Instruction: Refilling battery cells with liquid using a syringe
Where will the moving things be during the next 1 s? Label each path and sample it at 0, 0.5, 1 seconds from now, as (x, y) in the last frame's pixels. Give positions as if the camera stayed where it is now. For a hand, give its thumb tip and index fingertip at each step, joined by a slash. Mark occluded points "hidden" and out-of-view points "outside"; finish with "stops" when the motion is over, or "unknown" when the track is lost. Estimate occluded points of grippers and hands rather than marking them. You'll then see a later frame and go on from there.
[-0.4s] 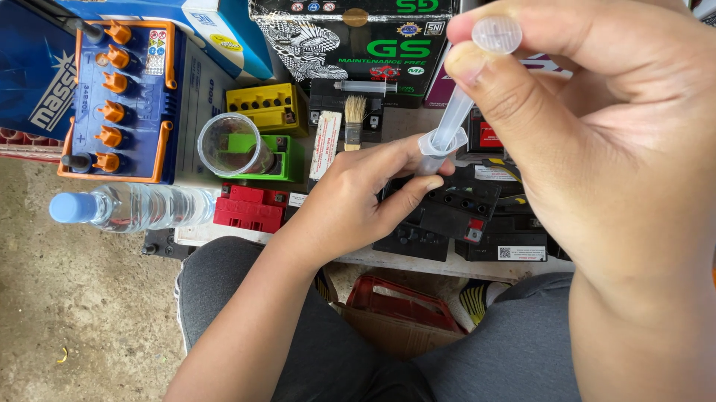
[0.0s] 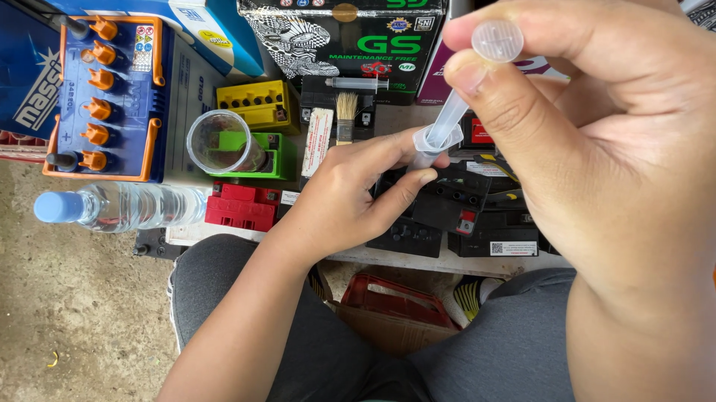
large clear plastic syringe: (447, 121) (454, 121) (494, 106)
left hand: (429, 175)/(443, 138) (429, 177)/(440, 127) (397, 148)/(396, 77)
right hand: (418, 132)/(412, 83) (432, 145)/(426, 91) (478, 102)/(476, 61)

